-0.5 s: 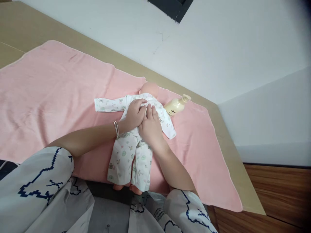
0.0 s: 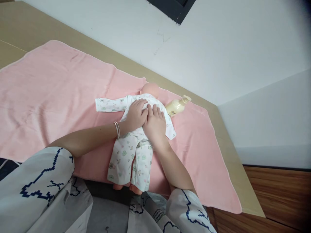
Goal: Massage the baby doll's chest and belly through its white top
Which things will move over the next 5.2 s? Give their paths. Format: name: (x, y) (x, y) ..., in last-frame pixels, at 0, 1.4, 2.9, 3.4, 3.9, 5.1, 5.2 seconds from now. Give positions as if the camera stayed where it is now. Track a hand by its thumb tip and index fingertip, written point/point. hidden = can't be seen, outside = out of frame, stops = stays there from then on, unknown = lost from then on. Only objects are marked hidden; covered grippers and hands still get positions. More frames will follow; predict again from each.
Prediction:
left hand: (144, 109)/(148, 103) (145, 109)/(147, 102) (146, 109)/(144, 100) (144, 105)/(144, 103) (146, 110)/(143, 113) (147, 112)/(144, 108) (146, 109)/(143, 106)
right hand: (146, 114)/(147, 105) (149, 112)/(150, 101) (150, 112)/(148, 107) (148, 115)/(144, 113) (154, 108)/(150, 103) (154, 109)/(153, 108) (153, 110)/(151, 113)

